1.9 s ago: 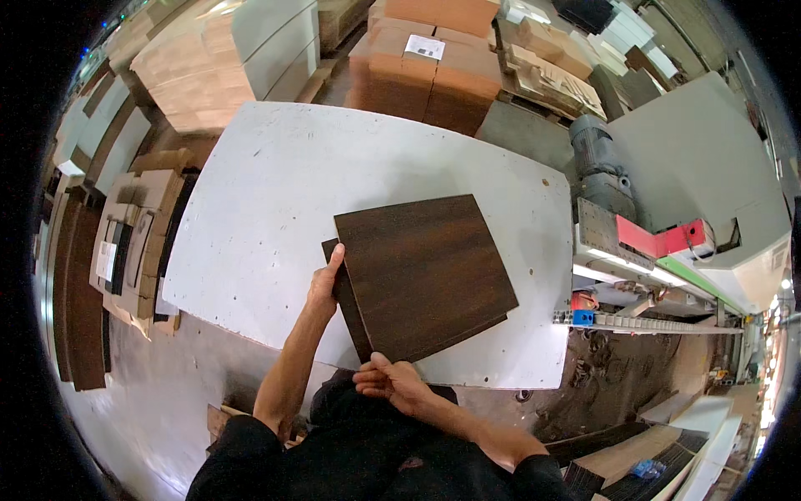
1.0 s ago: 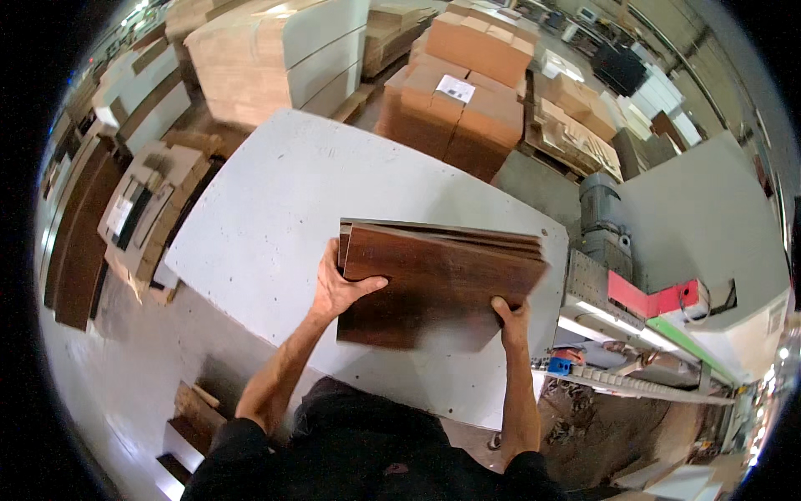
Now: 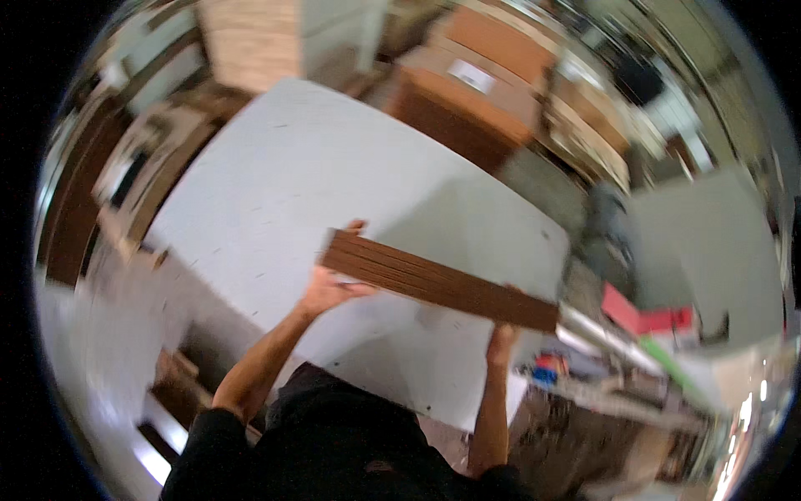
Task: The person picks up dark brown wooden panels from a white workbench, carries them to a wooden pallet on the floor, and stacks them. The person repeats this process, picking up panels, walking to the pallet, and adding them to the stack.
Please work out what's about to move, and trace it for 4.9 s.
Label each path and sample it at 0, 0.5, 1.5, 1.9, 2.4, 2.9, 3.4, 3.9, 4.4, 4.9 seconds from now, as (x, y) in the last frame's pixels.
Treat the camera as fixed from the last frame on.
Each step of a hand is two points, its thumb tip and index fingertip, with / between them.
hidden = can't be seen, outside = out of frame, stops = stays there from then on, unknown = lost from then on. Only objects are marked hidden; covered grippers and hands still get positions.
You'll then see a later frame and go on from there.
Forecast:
stack of dark brown wooden panels: (436, 283) (436, 279) (277, 487) outside outside outside outside outside stops
left hand: (374, 292)/(359, 230) (372, 300)/(355, 260) outside outside outside outside outside outside outside outside
right hand: (506, 310)/(511, 293) (496, 317)/(498, 297) (237, 442)/(245, 421) (229, 480)/(240, 469) outside/(233, 496) outside/(247, 500) outside/(231, 497) outside/(235, 497) (228, 486)/(225, 475) (300, 450)/(304, 445)

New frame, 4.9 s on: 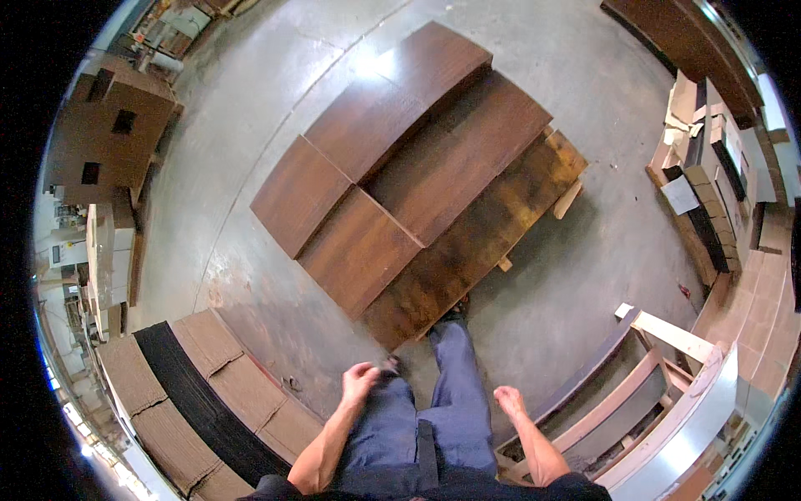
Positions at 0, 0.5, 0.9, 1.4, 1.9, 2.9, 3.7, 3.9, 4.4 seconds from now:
dark brown wooden panel: hidden hidden hidden outside outside outside outside outside (482, 474)
left hand: (375, 371)/(372, 366) (385, 411)/(382, 405) (367, 437)/(363, 435) (538, 475)/(536, 463) outside outside outside outside (454, 469)/(458, 459)
right hand: (496, 391)/(495, 390) (481, 451)/(479, 449) (481, 467)/(482, 464) outside outside outside outside/(567, 492) (585, 493)/(588, 474) (562, 421)/(553, 418)

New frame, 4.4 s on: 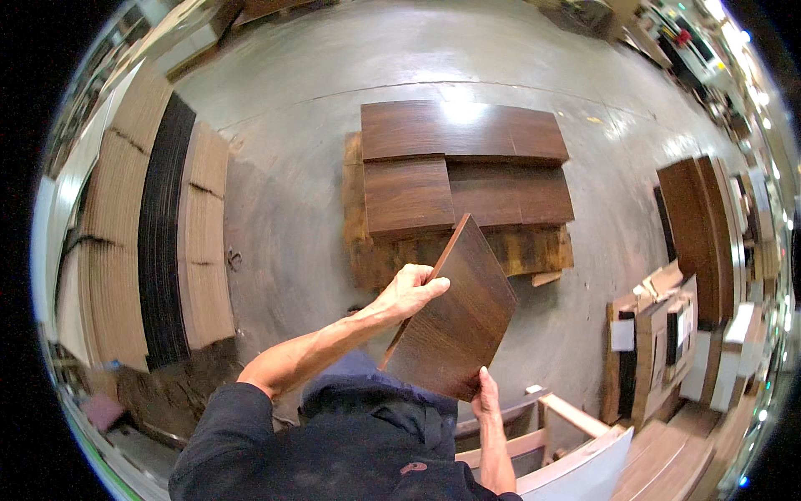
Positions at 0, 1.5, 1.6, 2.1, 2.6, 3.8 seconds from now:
dark brown wooden panel: (456, 313) (501, 163) (496, 152) (475, 119) (469, 121) (523, 132)
left hand: (448, 284)/(442, 291) (481, 203)/(479, 206) (477, 189)/(476, 195) (460, 153)/(460, 159) (455, 153)/(458, 160) (417, 275)/(411, 275)
right hand: (486, 370)/(476, 369) (554, 199)/(550, 210) (548, 183)/(544, 195) (518, 138)/(521, 146) (512, 141)/(515, 142) (417, 428)/(411, 426)

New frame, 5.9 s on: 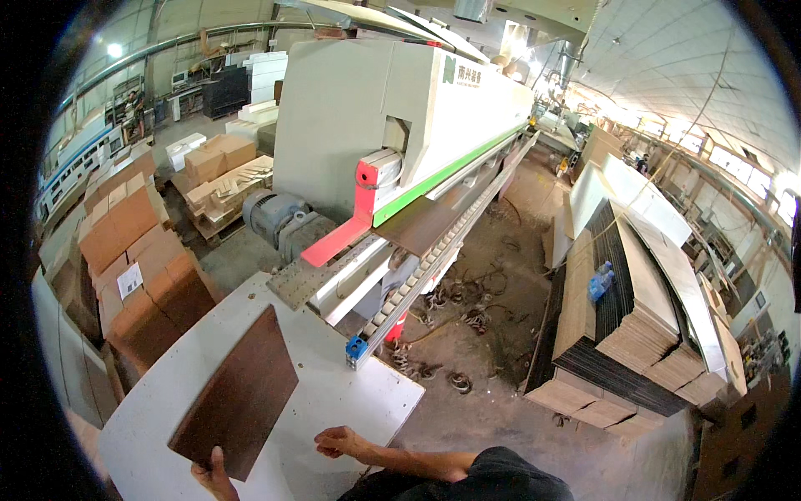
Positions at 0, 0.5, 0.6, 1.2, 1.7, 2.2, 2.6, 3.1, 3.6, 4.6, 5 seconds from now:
dark brown wooden panel: (238, 395) (246, 397) (243, 404) (256, 400) (255, 398) (259, 428) (263, 429) (256, 438) (241, 398) (251, 397) hidden
dark brown wooden panel: (418, 225) (418, 225) (418, 225) (418, 225) (418, 225) (348, 262) (318, 281) (229, 375) (173, 449) (253, 464) outside
left hand: (222, 451)/(212, 445) (229, 446)/(221, 448) (223, 446)/(218, 447) (234, 462)/(241, 461) (238, 460)/(241, 461) (237, 466)/(240, 463) (241, 467)/(243, 469) (235, 465)/(242, 462) (249, 456)/(225, 459) (268, 463)/(255, 475) outside
right hand: (318, 439)/(316, 445) (350, 437)/(346, 442) (354, 435)/(351, 438) (358, 375)/(355, 378) (385, 362)/(381, 361) (396, 264)/(397, 260) (364, 258)/(373, 256) (292, 326)/(301, 326) (280, 340)/(276, 332) (268, 338)/(262, 336) (266, 427)/(259, 416)

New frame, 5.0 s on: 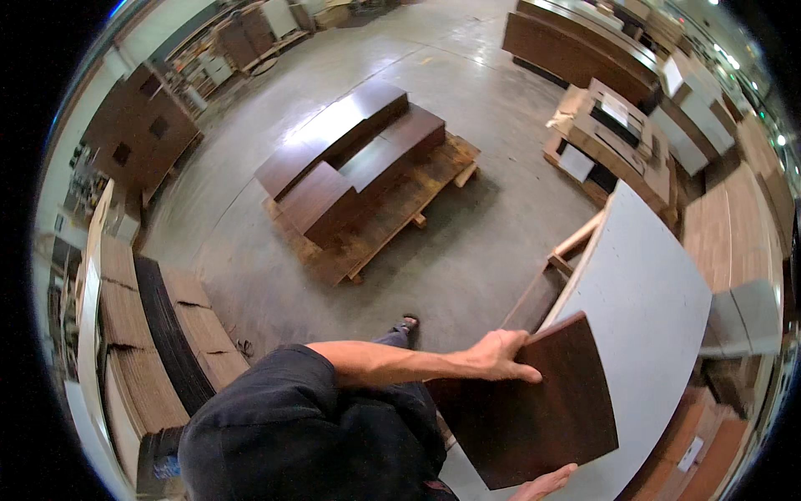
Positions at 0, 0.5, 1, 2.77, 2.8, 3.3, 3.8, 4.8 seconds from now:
dark brown wooden panel: (532, 407) (404, 244) (312, 215) (309, 193) (310, 193) (311, 193) (318, 192) (318, 192)
left hand: (535, 379)/(520, 355) (363, 233)/(371, 227) (282, 219)/(284, 229) (292, 208)/(288, 220) (291, 208)/(287, 220) (293, 209)/(293, 221) (296, 266)/(294, 275) (336, 265)/(329, 268)
right hand: (580, 465)/(580, 460) (509, 310)/(509, 297) (393, 232)/(395, 233) (350, 187)/(355, 186) (350, 185)/(355, 183) (340, 179)/(345, 180) (374, 195)/(379, 197) (387, 370)/(395, 368)

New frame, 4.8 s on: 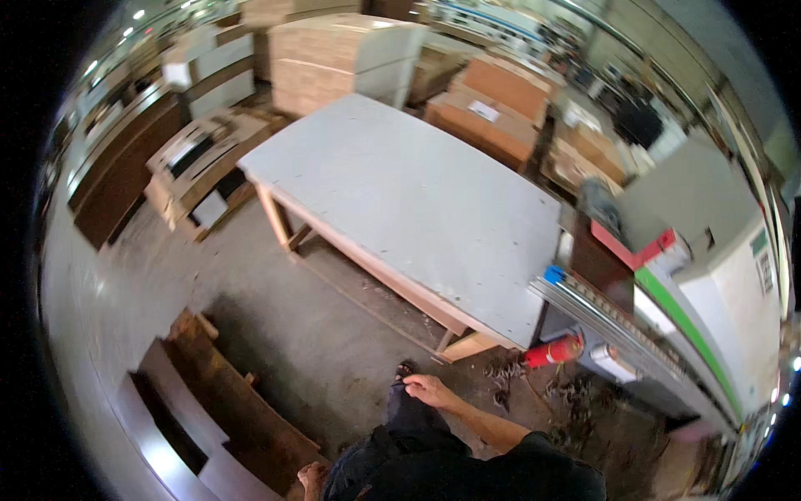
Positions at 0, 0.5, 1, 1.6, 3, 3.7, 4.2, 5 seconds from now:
dark brown wooden panel: (601, 266) (601, 266) (564, 238) (496, 193) (436, 215) (442, 223) stops
left hand: (313, 460)/(317, 467) (397, 281)/(393, 282) (498, 206)/(499, 220) (440, 157)/(443, 150) (401, 184)/(396, 182) (375, 187)/(377, 177) (379, 183)/(376, 174) (381, 181)/(379, 169)
right hand: (410, 389)/(406, 382) (531, 259)/(519, 258) (512, 260)/(511, 260) (549, 256)/(540, 242) (472, 277)/(465, 281) (499, 298)/(513, 292) stops

